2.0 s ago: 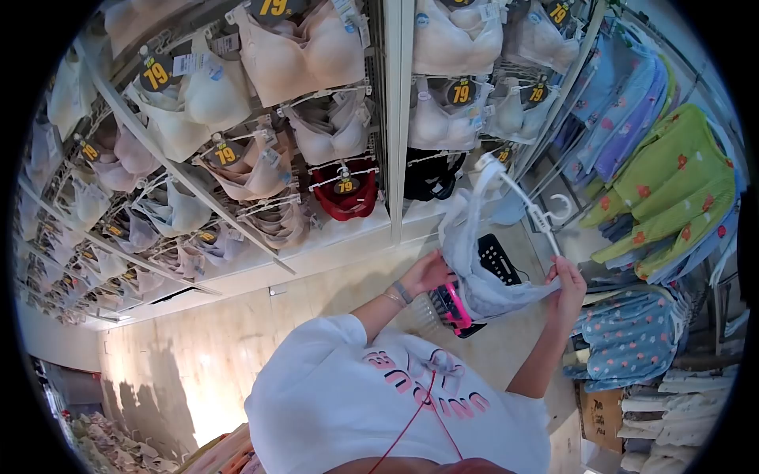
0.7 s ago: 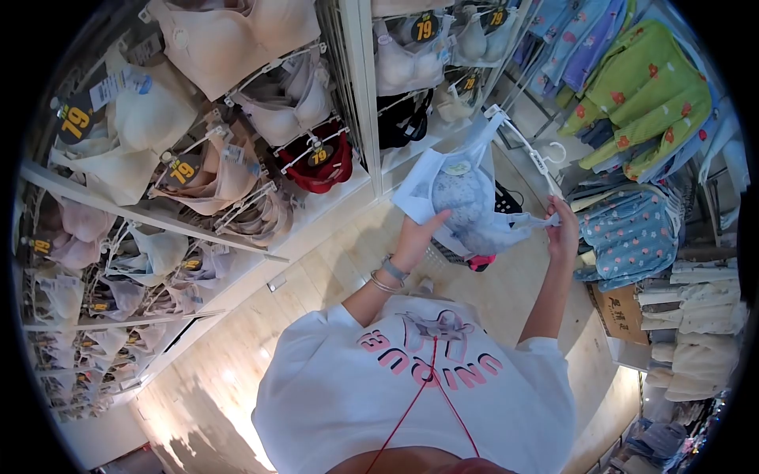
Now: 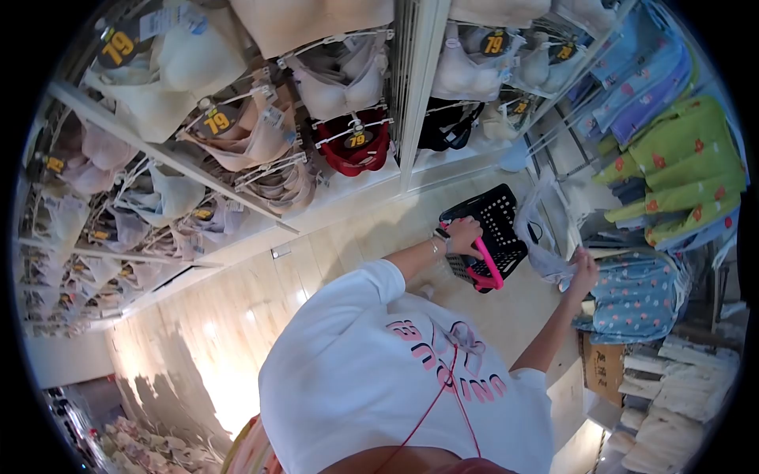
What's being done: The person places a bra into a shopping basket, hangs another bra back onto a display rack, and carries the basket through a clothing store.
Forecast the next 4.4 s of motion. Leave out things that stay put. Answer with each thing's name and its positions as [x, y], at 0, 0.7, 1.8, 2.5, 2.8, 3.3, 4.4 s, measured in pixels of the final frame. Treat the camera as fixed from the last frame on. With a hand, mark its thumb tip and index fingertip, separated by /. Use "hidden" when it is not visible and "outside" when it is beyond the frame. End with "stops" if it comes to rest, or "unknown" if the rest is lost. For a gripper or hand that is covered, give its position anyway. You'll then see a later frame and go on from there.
light blue lace bra on white hanger: [546, 237] [459, 264] [489, 245] [404, 248] [362, 267] [292, 300] [192, 360]
black shopping basket with pink handle: [486, 235] [453, 239] [444, 254] [377, 302] [341, 319] [284, 352] [186, 379]
left hand: [480, 256]/[477, 234] [453, 312]/[448, 301] [520, 303]/[514, 304] [471, 260]/[471, 268] [426, 273]/[426, 282] [337, 303]/[333, 302] [205, 362]/[206, 367]
right hand: [582, 251]/[578, 251] [498, 283]/[498, 283] [523, 251]/[523, 248] [428, 218]/[426, 214] [378, 234]/[377, 229] [296, 269]/[296, 264] [183, 337]/[184, 335]

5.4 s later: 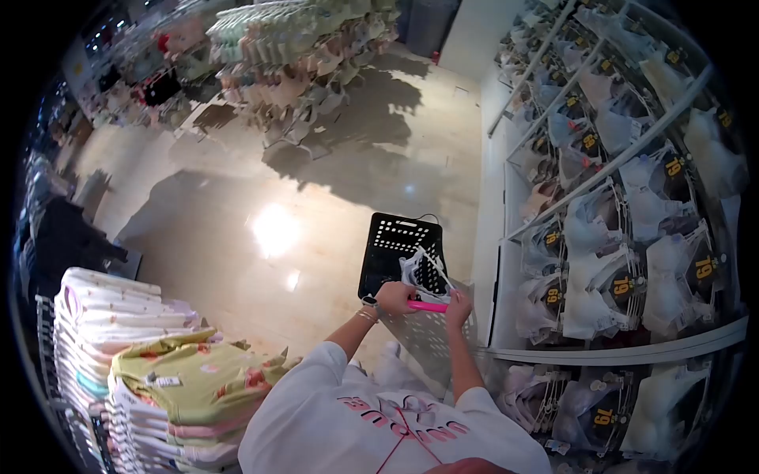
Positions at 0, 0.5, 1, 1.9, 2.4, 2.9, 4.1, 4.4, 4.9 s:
light blue lace bra on white hanger: [425, 276] [436, 214] [441, 170] [432, 109] [436, 86] [435, 77] [466, 76] [456, 70] [441, 58]
black shopping basket with pink handle: [403, 257] [434, 198] [442, 157] [427, 97] [438, 79] [431, 66] [434, 52] [440, 51] [444, 53]
left hand: [417, 311]/[410, 299] [423, 237]/[414, 229] [428, 188]/[419, 182] [427, 114]/[422, 112] [432, 93]/[428, 93] [436, 74]/[433, 74] [435, 60]/[434, 63] stops
right hand: [453, 291]/[454, 291] [454, 223]/[453, 226] [455, 177]/[455, 181] [450, 115]/[451, 116] [451, 90]/[452, 93] [451, 81]/[451, 83] [476, 77]/[475, 78] [460, 74]/[461, 76] [451, 62]/[451, 65]

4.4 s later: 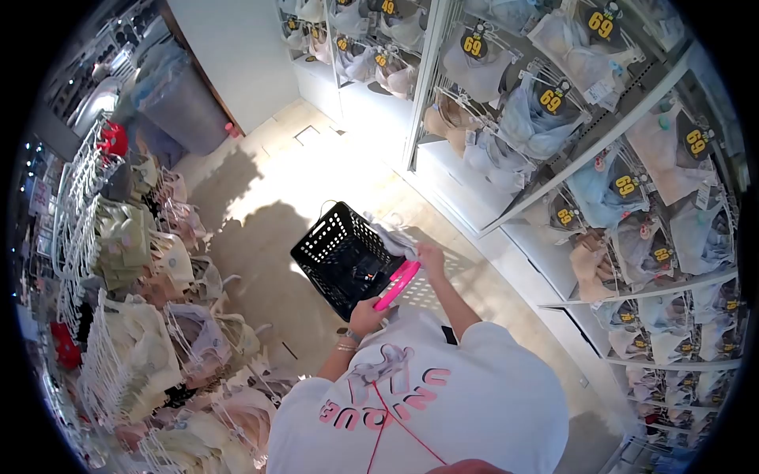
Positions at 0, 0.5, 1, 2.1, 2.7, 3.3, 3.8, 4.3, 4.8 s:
light blue lace bra on white hanger: [393, 239] [360, 263] [345, 249] [302, 247] [298, 239] [302, 243] [311, 244] hidden hidden
black shopping basket with pink handle: [345, 258] [346, 233] [311, 221] [300, 226] [304, 228] [301, 239] [303, 240] [309, 240] [325, 239]
left hand: [388, 307]/[383, 302] [374, 296]/[370, 290] [340, 287]/[337, 280] [286, 218]/[292, 207] [62, 277]/[54, 284] [76, 311]/[64, 295] [111, 299]/[106, 260] [293, 223]/[269, 214] [321, 241]/[295, 229]
right hand: [414, 247]/[415, 245] [384, 251]/[386, 251] [370, 249]/[374, 250] [317, 242]/[320, 244] [316, 236]/[319, 239] [320, 237]/[323, 238] [321, 238]/[326, 237] [329, 233]/[330, 235] [321, 227]/[323, 228]

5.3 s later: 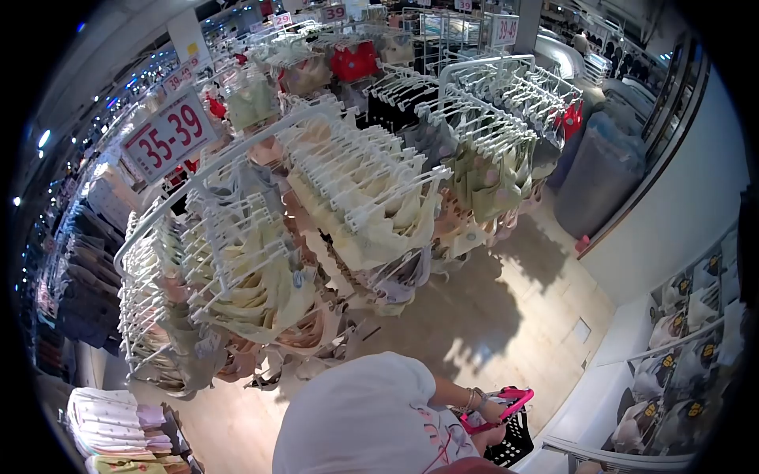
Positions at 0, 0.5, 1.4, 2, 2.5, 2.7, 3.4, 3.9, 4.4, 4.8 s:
light blue lace bra on white hanger: hidden hidden [580, 424] [588, 272] [516, 236] [516, 215] [532, 261] [527, 331] [548, 355] [545, 355]
black shopping basket with pink handle: [503, 434] [506, 433] [526, 411] [507, 473] stops
left hand: [500, 421]/[508, 412] [527, 408]/[546, 392] [528, 422]/[539, 418] [545, 255]/[545, 238] [497, 218]/[489, 217] [495, 213]/[486, 213] [518, 285]/[511, 278] [507, 382]/[493, 381] [514, 398]/[510, 391] [523, 396]/[521, 391]
right hand: [515, 421]/[514, 420] [527, 427]/[526, 428] [598, 425]/[598, 426] [617, 305]/[614, 306] [552, 226]/[549, 229] [545, 214]/[539, 202] [535, 226]/[530, 222] [533, 276]/[520, 266] [559, 303]/[550, 295] [554, 299]/[545, 288]

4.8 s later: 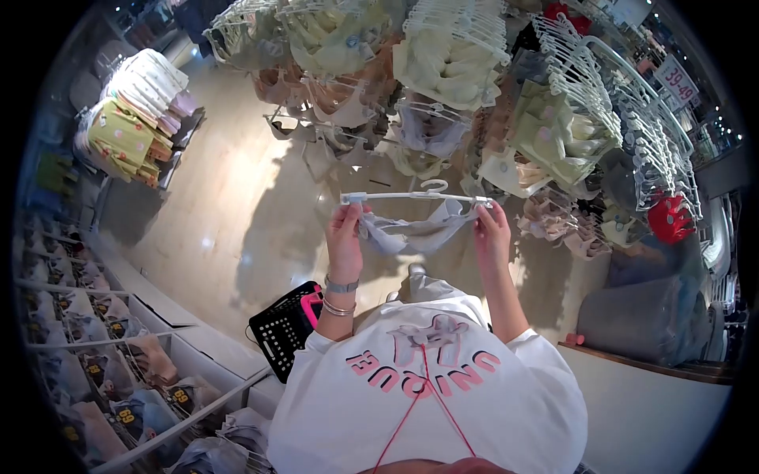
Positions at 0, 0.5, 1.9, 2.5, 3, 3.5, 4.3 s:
light blue lace bra on white hanger: [415, 225] [440, 210] [455, 212] [431, 218] [417, 220] [421, 222] [452, 192]
left hand: [353, 205]/[358, 206] [376, 186]/[383, 186] [402, 194]/[408, 191] [365, 200]/[356, 191] [360, 209]/[353, 199] [348, 187]/[350, 170] [406, 200]/[421, 197]
right hand: [481, 208]/[488, 199] [506, 192]/[516, 181] [515, 196]/[522, 184] [497, 209]/[504, 194] [485, 206]/[493, 194] [493, 195]/[489, 193] [543, 182]/[539, 180]

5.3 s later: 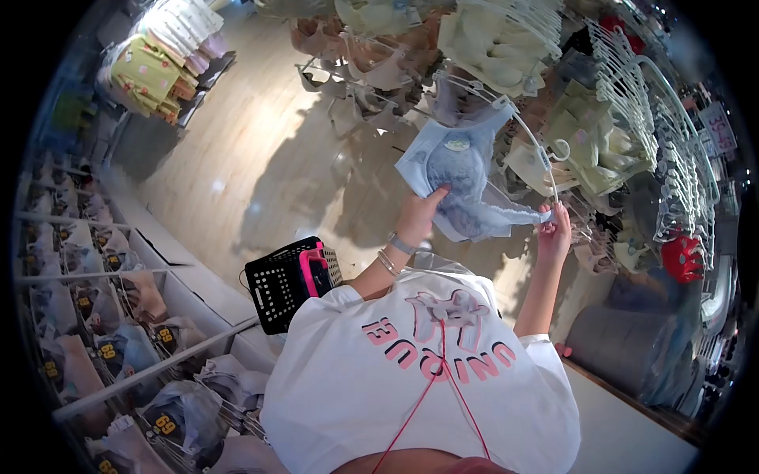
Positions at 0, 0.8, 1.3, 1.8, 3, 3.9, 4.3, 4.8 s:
light blue lace bra on white hanger: [465, 180] [408, 211] [376, 230] [316, 218] [205, 242] [164, 178] [146, 168] [126, 162]
black shopping basket with pink handle: [288, 283] [288, 283] [282, 298] [288, 284] [215, 237] [175, 189] [156, 180] [136, 171]
left hand: [448, 190]/[444, 177] [390, 223]/[393, 224] [326, 264]/[296, 261] [337, 278]/[328, 276] [232, 234]/[232, 236] [173, 184]/[172, 188] [155, 171]/[154, 176] [133, 160]/[133, 163]
right hand: [560, 207]/[557, 204] [469, 218]/[467, 216] [415, 211]/[415, 211] [341, 204]/[343, 200] [217, 225]/[219, 223] [165, 178]/[167, 176] [146, 167]/[149, 165] [129, 157]/[131, 156]

